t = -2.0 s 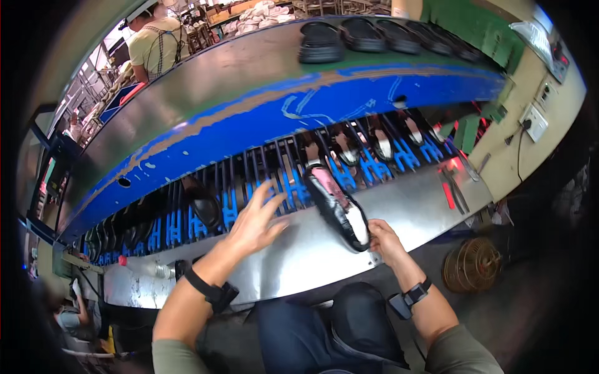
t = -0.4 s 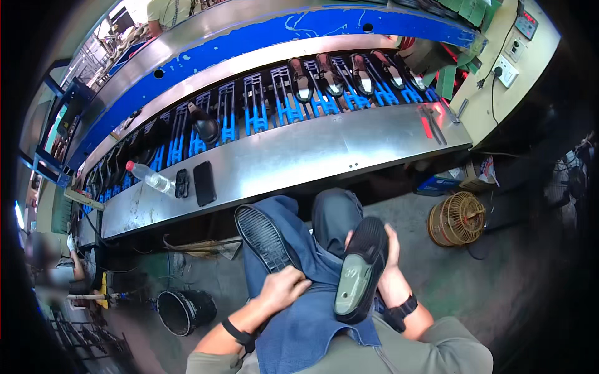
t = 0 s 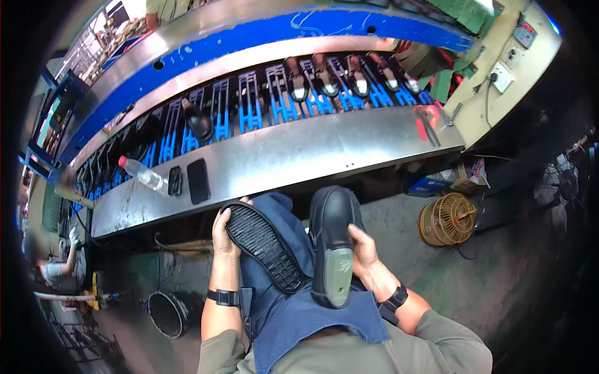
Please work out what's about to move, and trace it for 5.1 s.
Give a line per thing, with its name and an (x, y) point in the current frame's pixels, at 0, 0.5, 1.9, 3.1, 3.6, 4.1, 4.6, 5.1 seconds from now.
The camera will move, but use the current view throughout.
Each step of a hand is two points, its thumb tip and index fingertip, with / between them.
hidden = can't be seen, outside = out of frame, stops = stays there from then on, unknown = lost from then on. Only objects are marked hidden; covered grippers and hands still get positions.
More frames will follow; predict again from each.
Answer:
black shoe upper on green last: (334, 245) (337, 237) (317, 266) (348, 230) (257, 237) (285, 245) (289, 248) (285, 254)
black rubber sole: (264, 247) (254, 244) (289, 232) (324, 212) (276, 206) (300, 222) (301, 226) (294, 235)
left hand: (229, 211)/(238, 200) (197, 210)/(235, 193) (275, 247)/(295, 211) (321, 227)/(311, 180) (238, 211)/(254, 195) (289, 224)/(258, 183) (285, 224)/(261, 187) (272, 217)/(256, 192)
right hand: (354, 222)/(330, 219) (357, 225)/(319, 234) (336, 251)/(309, 253) (358, 206)/(321, 208) (301, 247)/(301, 224) (299, 233)/(284, 193) (300, 228)/(286, 196) (306, 255)/(283, 206)

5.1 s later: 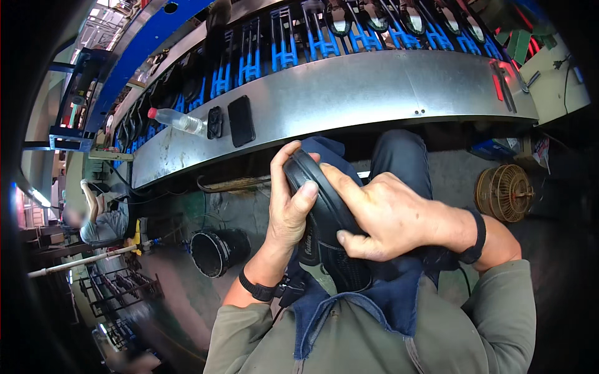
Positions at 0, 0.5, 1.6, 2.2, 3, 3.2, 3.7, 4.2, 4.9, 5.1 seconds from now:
black shoe upper on green last: (326, 229) (344, 189) (359, 154) (361, 126) (344, 153) (334, 191) (391, 178) (246, 78) (224, 60) (224, 60)
black rubber sole: (339, 208) (372, 176) (369, 195) (367, 148) (374, 154) (333, 196) (394, 186) (246, 84) (224, 67) (224, 67)
black shoe upper on green last: (339, 16) (339, 16) (339, 16) (339, 16) (339, 16) (339, 16) (339, 16) (393, 27) (445, 47) (451, 49)
left hand: (313, 184)/(296, 143) (314, 145)/(345, 152) (366, 231)/(369, 213) (358, 150)/(353, 134) (293, 120)/(284, 90) (330, 164)/(316, 135) (380, 211)/(373, 164) (235, 63)/(228, 60) outside unknown
right hand: (351, 232)/(330, 166) (366, 237)/(333, 226) (391, 225)/(390, 205) (370, 154)/(378, 126) (358, 99)/(361, 63) (343, 171)/(347, 126) (433, 141)/(414, 148) (304, 39)/(310, 30) (435, 123)/(450, 102) (429, 114)/(443, 95)

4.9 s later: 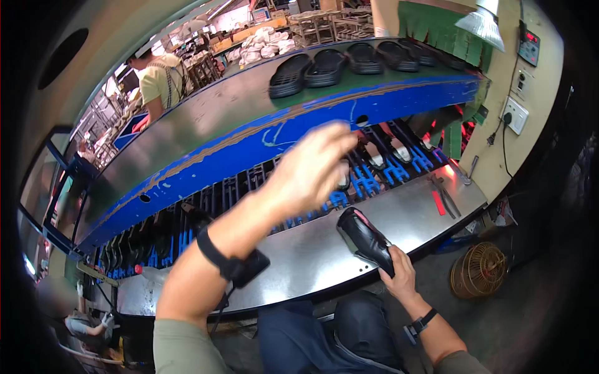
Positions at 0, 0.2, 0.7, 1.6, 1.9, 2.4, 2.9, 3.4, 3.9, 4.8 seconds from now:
black shoe upper on green last: (365, 240) (367, 236) (379, 267) outside outside outside outside outside outside outside
black rubber sole: (290, 76) (280, 70) (292, 338) (280, 373) outside outside outside outside (330, 367) (322, 359)
left hand: (336, 169)/(345, 137) (315, 83)/(309, 69) outside (228, 339)/(263, 331) (239, 359)/(284, 347) outside/(305, 370) outside/(310, 372) outside outside/(313, 359) (320, 368)/(318, 349)
right hand: (382, 268)/(391, 247) (375, 262)/(384, 244) (390, 260)/(393, 232) (406, 354)/(374, 357) (357, 373)/(328, 364) outside outside outside (378, 354)/(342, 352) (374, 349)/(330, 359)

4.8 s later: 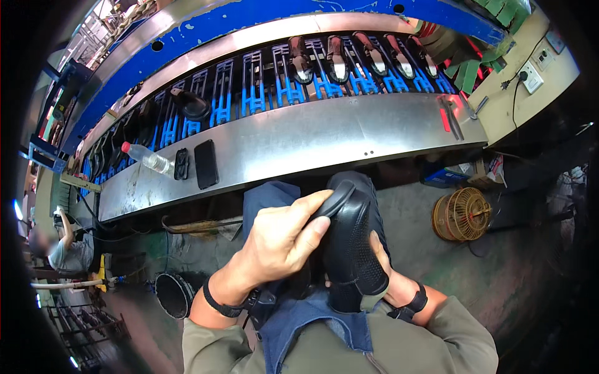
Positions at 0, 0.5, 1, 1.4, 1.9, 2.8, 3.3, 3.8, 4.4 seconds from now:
black shoe upper on green last: (356, 248) (361, 243) (264, 257) (281, 261) (290, 262) (305, 219) (305, 208) (307, 175) (320, 193)
black rubber sole: (328, 213) (340, 225) (292, 225) (300, 235) (315, 243) (317, 249) (321, 248) (315, 201) (325, 214)
left hand: (326, 222)/(328, 191) (346, 250)/(331, 194) (239, 234)/(265, 207) (280, 234)/(243, 183) (284, 240)/(258, 184) (268, 216)/(286, 209) (327, 290)/(332, 283) (313, 209)/(304, 198) (312, 218)/(305, 191)
right hand: (378, 226)/(326, 235) (379, 221)/(334, 219) (307, 247)/(310, 222) (285, 253)/(280, 198) (306, 238)/(289, 206) (311, 214)/(300, 195) (358, 283)/(354, 273) (321, 204)/(324, 185) (326, 205)/(312, 186)

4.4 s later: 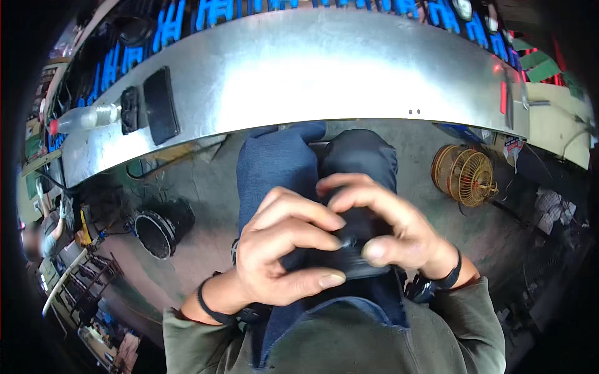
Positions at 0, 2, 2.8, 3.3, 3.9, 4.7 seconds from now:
black shoe upper on green last: (354, 234) outside (150, 6) stops
black rubber sole: (354, 264) (184, 0) (97, 57) stops
black shoe upper on green last: hidden outside (351, 231) (361, 210) (432, 228) (381, 232)
left hand: (332, 263)/(325, 217) (207, 8)/outside (342, 202)/(347, 192) (372, 212)/(343, 171) unknown
right hand: (358, 250)/(336, 202) outside (353, 187)/(346, 179) (350, 223)/(360, 178) (480, 199)/(439, 193) (412, 206)/(362, 219)

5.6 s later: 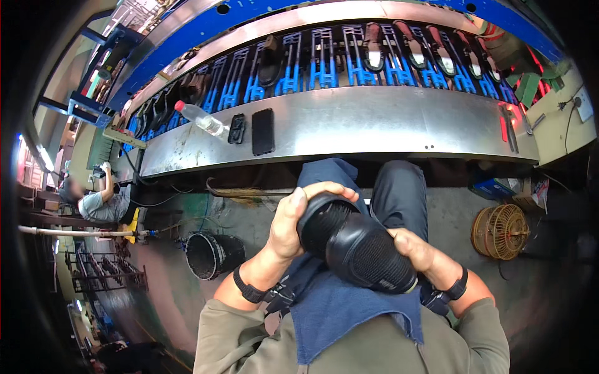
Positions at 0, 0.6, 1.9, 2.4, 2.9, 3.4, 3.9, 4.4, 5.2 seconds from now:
black shoe upper on green last: (371, 255) (373, 264) (414, 233) (418, 245) (328, 221) (330, 245) (336, 247) (366, 208) (368, 194)
black rubber sole: (326, 224) (351, 233) (394, 210) (407, 216) (364, 194) (361, 226) (361, 234) (389, 202) (368, 242)
left hand: (292, 189)/(342, 191) (333, 222)/(370, 211) (406, 259)/(398, 189) (393, 246)/(413, 190) (298, 185)/(338, 172) (303, 211)/(347, 190) (308, 207)/(350, 195) (342, 167)/(360, 170) (351, 278)/(357, 272)
right hand: (399, 236)/(360, 241) (398, 250)/(372, 255) (437, 213)/(398, 206) (437, 218)/(402, 206) (355, 254)/(368, 221) (356, 213)/(341, 179) (346, 230)/(352, 192) (384, 257)/(365, 248) (377, 278)/(378, 268)

